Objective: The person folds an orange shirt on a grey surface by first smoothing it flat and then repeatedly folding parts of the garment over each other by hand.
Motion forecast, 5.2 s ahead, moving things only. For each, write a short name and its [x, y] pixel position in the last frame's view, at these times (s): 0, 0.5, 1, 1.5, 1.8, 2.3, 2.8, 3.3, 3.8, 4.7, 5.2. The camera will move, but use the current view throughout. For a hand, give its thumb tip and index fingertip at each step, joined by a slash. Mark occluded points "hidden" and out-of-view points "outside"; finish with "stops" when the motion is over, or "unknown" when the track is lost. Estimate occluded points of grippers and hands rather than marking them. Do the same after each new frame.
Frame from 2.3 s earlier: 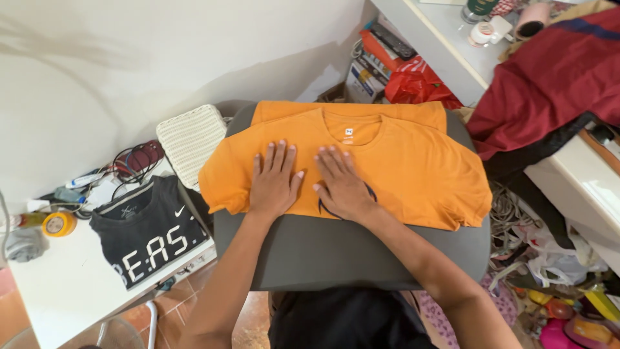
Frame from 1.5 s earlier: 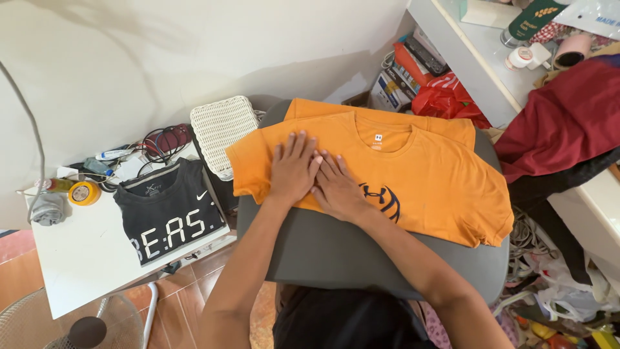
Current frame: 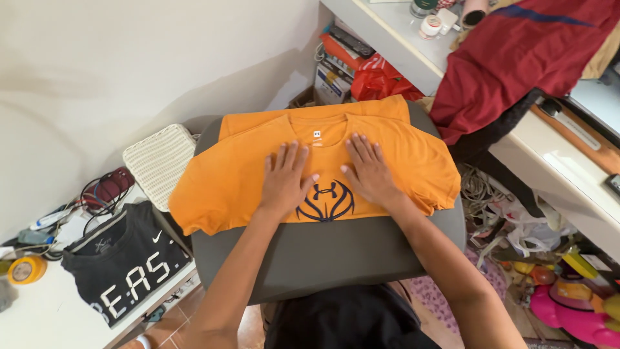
orange T-shirt: [318, 167] [318, 167] [318, 167] [318, 161] [318, 161] [320, 165] [319, 169] [319, 155] [318, 154] [319, 148] [328, 135]
left hand: [314, 174]/[301, 147] [278, 167]/[260, 141] [232, 164]/[208, 145] [223, 165]/[210, 154] [223, 164]/[212, 153] [214, 191]/[213, 182] [212, 193]/[222, 188] [215, 177]/[208, 182] [228, 198]/[213, 190] [202, 186]/[201, 183] [188, 149]/[183, 149]
right hand: [344, 168]/[350, 139] [365, 159]/[371, 132] [410, 154]/[428, 133] [413, 152]/[426, 137] [416, 152]/[424, 136] [447, 164]/[442, 154] [436, 148]/[425, 143] [432, 155]/[440, 159] [416, 181]/[422, 179] [443, 161]/[443, 154] [463, 120]/[462, 127]

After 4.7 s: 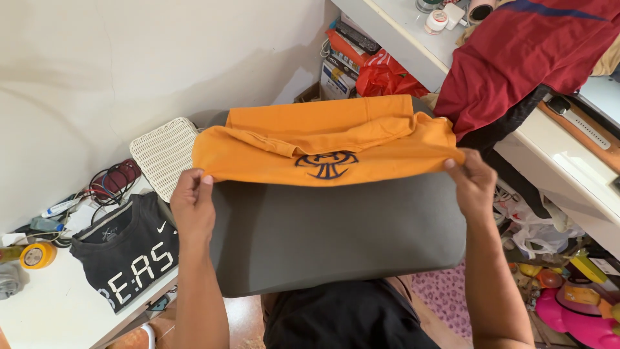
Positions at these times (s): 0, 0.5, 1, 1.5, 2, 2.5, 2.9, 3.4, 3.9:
orange T-shirt: [325, 145] [334, 132] [327, 149] [333, 139] [332, 138] [328, 156] [327, 158] [333, 164] [325, 174]
left hand: [209, 179]/[209, 176] [197, 141]/[192, 142] [238, 190]/[234, 192] [181, 140]/[185, 130] [195, 124]/[187, 103] [248, 196]/[246, 175] [209, 166]/[216, 153] [202, 130]/[208, 111] [236, 188]/[239, 179]
right hand: [449, 161]/[449, 155] [469, 120]/[468, 127] [421, 175]/[417, 168] [484, 116]/[476, 110] [483, 115]/[474, 108] [427, 168]/[422, 166] [457, 154]/[448, 149] [476, 139]/[467, 132] [421, 182]/[417, 174]

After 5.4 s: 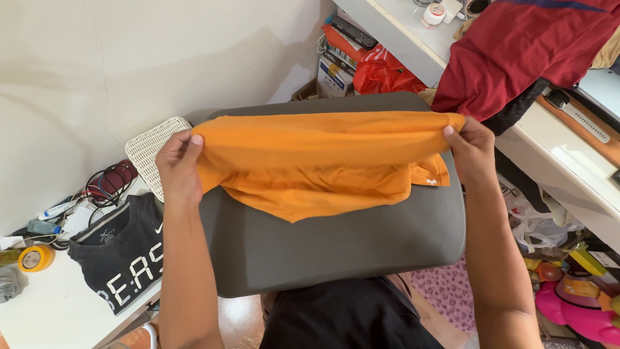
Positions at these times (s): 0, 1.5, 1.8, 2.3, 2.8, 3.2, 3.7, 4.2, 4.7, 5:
orange T-shirt: [322, 160] [320, 163] [323, 172] [325, 171] [322, 155] [318, 74] [323, 147] stops
left hand: [198, 137]/[199, 131] [199, 167]/[203, 161] [229, 173]/[221, 183] [234, 147]/[223, 149] [208, 105]/[207, 106] [173, 98]/[173, 98] [217, 190]/[218, 191] [227, 178]/[231, 180] [228, 184]/[229, 179] [217, 170]/[221, 168]
right hand: [448, 127]/[444, 122] [452, 141]/[443, 137] [423, 151]/[420, 162] [420, 136]/[420, 138] [430, 96]/[429, 95] [485, 85]/[487, 83] [432, 169]/[425, 166] [423, 163]/[417, 162] [422, 166]/[417, 167] [435, 154]/[426, 151]

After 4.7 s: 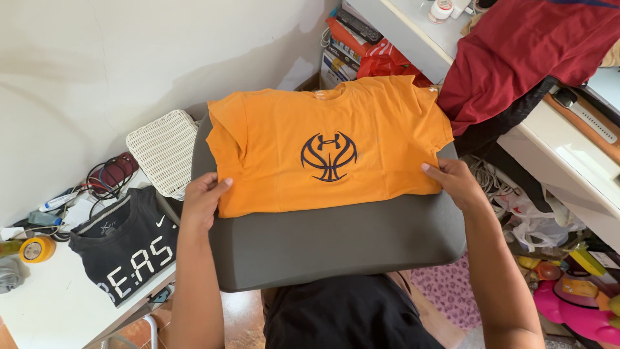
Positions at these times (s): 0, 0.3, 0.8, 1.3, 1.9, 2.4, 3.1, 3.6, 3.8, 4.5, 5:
orange T-shirt: [327, 147] [328, 145] [331, 159] [327, 169] [325, 167] [327, 156] [314, 152] [318, 160] [317, 160] [320, 190] [327, 201]
left hand: [228, 182]/[229, 177] [217, 168]/[221, 167] [150, 156]/[159, 151] [203, 139]/[206, 131] [218, 140]/[222, 138] [205, 138]/[212, 134] [161, 138]/[171, 131] [228, 175]/[230, 179] [261, 191]/[257, 195] [384, 235]/[369, 234] [320, 167]/[331, 140]
right hand: [426, 167]/[421, 168] [440, 155]/[431, 151] [510, 136]/[495, 138] [447, 128]/[436, 126] [424, 138]/[417, 132] [450, 121]/[437, 121] [459, 111]/[449, 110] [423, 128]/[418, 133] [402, 125]/[404, 134] [322, 146]/[339, 152] [342, 173]/[337, 164]

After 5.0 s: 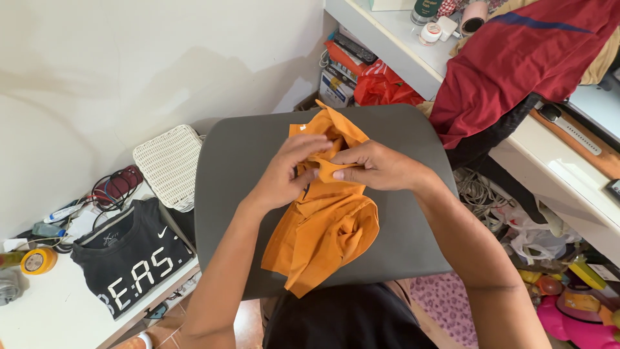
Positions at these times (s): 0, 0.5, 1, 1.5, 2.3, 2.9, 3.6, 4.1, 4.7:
orange T-shirt: [324, 204] [325, 204] [325, 203] [316, 201] [327, 197] [323, 192] [320, 156] [300, 166] [307, 176]
left hand: [316, 171]/[326, 145] [307, 163]/[308, 146] [297, 150]/[302, 145] [249, 146]/[252, 142] [252, 179]/[251, 167] [231, 163]/[236, 155] [217, 137]/[219, 116] [235, 199]/[244, 179] [267, 147]/[273, 134]
right hand: [337, 177]/[332, 168] [361, 147]/[356, 146] [366, 188]/[358, 157] [374, 173]/[373, 154] [421, 139]/[414, 139] [396, 165]/[386, 151] [407, 129]/[400, 110] [388, 193]/[384, 176] [360, 154]/[366, 135]

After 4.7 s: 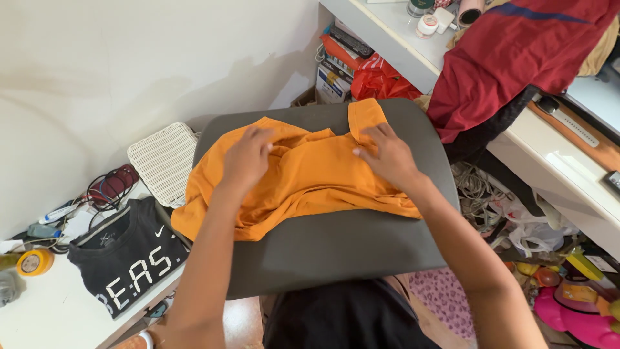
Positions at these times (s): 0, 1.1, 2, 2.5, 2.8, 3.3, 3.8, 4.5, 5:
orange T-shirt: [305, 174] [304, 163] [300, 151] [302, 151] [300, 152] [299, 149] [298, 164] [298, 140] [310, 119]
left hand: [265, 146]/[271, 133] [176, 123]/[175, 120] [263, 172]/[255, 150] [299, 191]/[302, 177] [275, 196]/[277, 183] [276, 197]/[278, 180] [231, 226]/[233, 200] [228, 185]/[226, 171] [186, 139]/[194, 121]
right hand: [358, 152]/[364, 133] [406, 115]/[400, 105] [369, 153]/[371, 142] [334, 181]/[332, 166] [344, 180]/[347, 172] [338, 168]/[338, 163] [418, 211]/[403, 192] [413, 164]/[400, 146] [435, 117]/[423, 101]

